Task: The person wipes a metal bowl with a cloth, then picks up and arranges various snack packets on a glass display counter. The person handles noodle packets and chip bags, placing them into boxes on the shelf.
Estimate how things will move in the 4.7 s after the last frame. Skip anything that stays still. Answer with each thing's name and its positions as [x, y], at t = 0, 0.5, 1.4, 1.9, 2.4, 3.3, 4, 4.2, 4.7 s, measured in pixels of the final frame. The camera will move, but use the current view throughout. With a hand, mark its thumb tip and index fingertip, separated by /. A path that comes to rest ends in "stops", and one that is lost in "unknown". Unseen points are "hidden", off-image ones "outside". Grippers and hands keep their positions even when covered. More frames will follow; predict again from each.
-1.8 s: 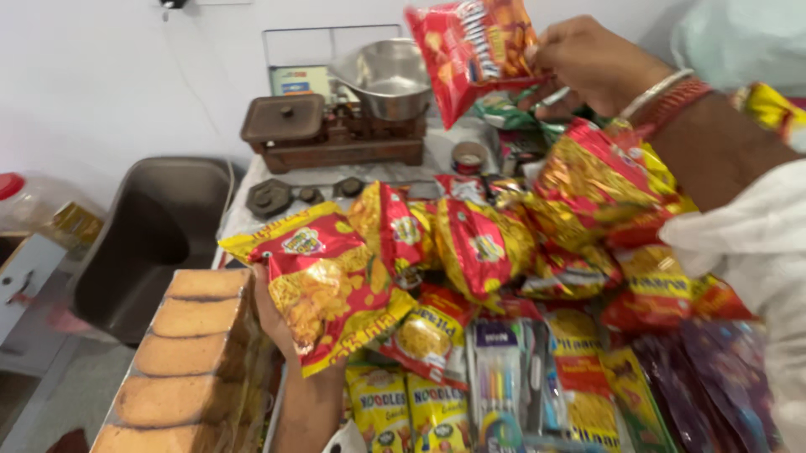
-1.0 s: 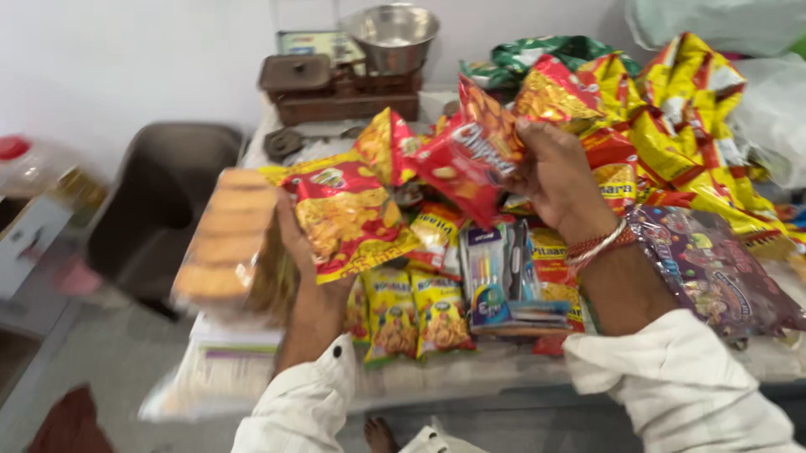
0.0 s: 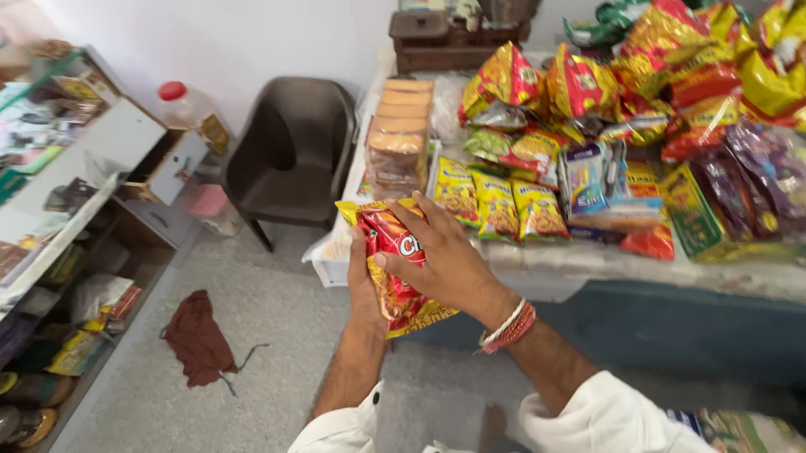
red and gold snack bag: [409, 311] [439, 281] [441, 246] [451, 246] [450, 252] [214, 207] [76, 302] [54, 293] outside
red Chipseez chip bag: [395, 252] [434, 229] [434, 199] [447, 204] [447, 206] [247, 233] [137, 329] [122, 320] outside
small yellow snack packets: hidden hidden hidden [570, 87] [571, 53] [293, 225] [146, 254] [157, 268] outside
left hand: [356, 230]/[399, 212] [440, 196]/[444, 186] [420, 180]/[422, 177] [434, 181]/[436, 180] [433, 184]/[434, 182] [276, 226]/[249, 199] [140, 320]/[86, 310] [120, 317]/[72, 307] outside
right hand: [381, 262]/[398, 204] [414, 236]/[443, 160] [545, 155]/[545, 156] [600, 57]/[602, 41] outside [281, 206]/[298, 162] [140, 241]/[153, 216] [134, 237]/[156, 218] outside

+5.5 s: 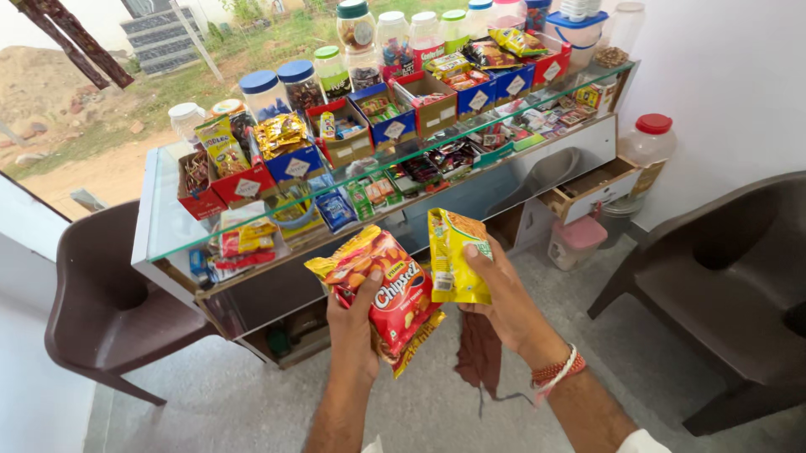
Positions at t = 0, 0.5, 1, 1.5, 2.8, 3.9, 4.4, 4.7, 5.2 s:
red and gold snack bag: [373, 297] [365, 205] [338, 148] [282, 94] [287, 95] [270, 94] [279, 76] [307, 61] [281, 78]
red Chipseez chip bag: [388, 289] [375, 202] [347, 145] [299, 99] [301, 99] [283, 97] [291, 76] [313, 65] [332, 59]
small yellow snack packets: [460, 257] [421, 166] [391, 122] [355, 84] [330, 93] [335, 109] [344, 55] [344, 57] [355, 56]
left hand: [375, 273]/[362, 259] [365, 185]/[358, 181] [337, 131]/[333, 133] [289, 87]/[286, 88] [295, 86]/[286, 90] [270, 85]/[261, 87] [282, 66]/[273, 67] [313, 54]/[303, 52] [279, 64]/[274, 67]
right hand: [472, 250]/[463, 234] [429, 156]/[426, 151] [397, 110]/[393, 115] [349, 81]/[362, 74] [339, 90]/[343, 90] [333, 115]/[341, 98] [342, 42]/[339, 48] [340, 44]/[330, 55] [350, 44]/[350, 53]

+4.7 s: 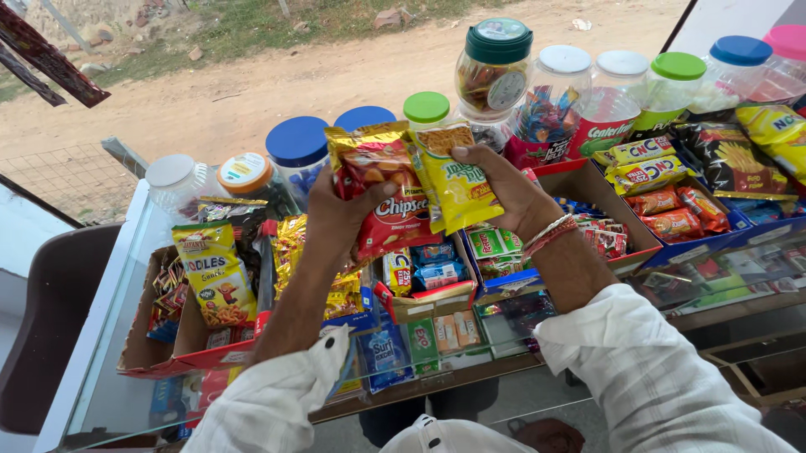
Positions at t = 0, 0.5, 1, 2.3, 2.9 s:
red and gold snack bag: [375, 189] [317, 204] [257, 236] [294, 252] [290, 258]
red Chipseez chip bag: [388, 195] [427, 168] [399, 192] [404, 185] [404, 185]
small yellow snack packets: [456, 176] [476, 165] [429, 183] [415, 233] [412, 229]
left hand: [392, 185]/[371, 160] [317, 180]/[307, 175] [248, 216]/[241, 201] [281, 231]/[273, 219] [277, 242]/[272, 229]
right hand: [455, 153]/[427, 161] [474, 145]/[467, 151] [420, 161]/[421, 173] [421, 255]/[438, 199] [419, 254]/[444, 198]

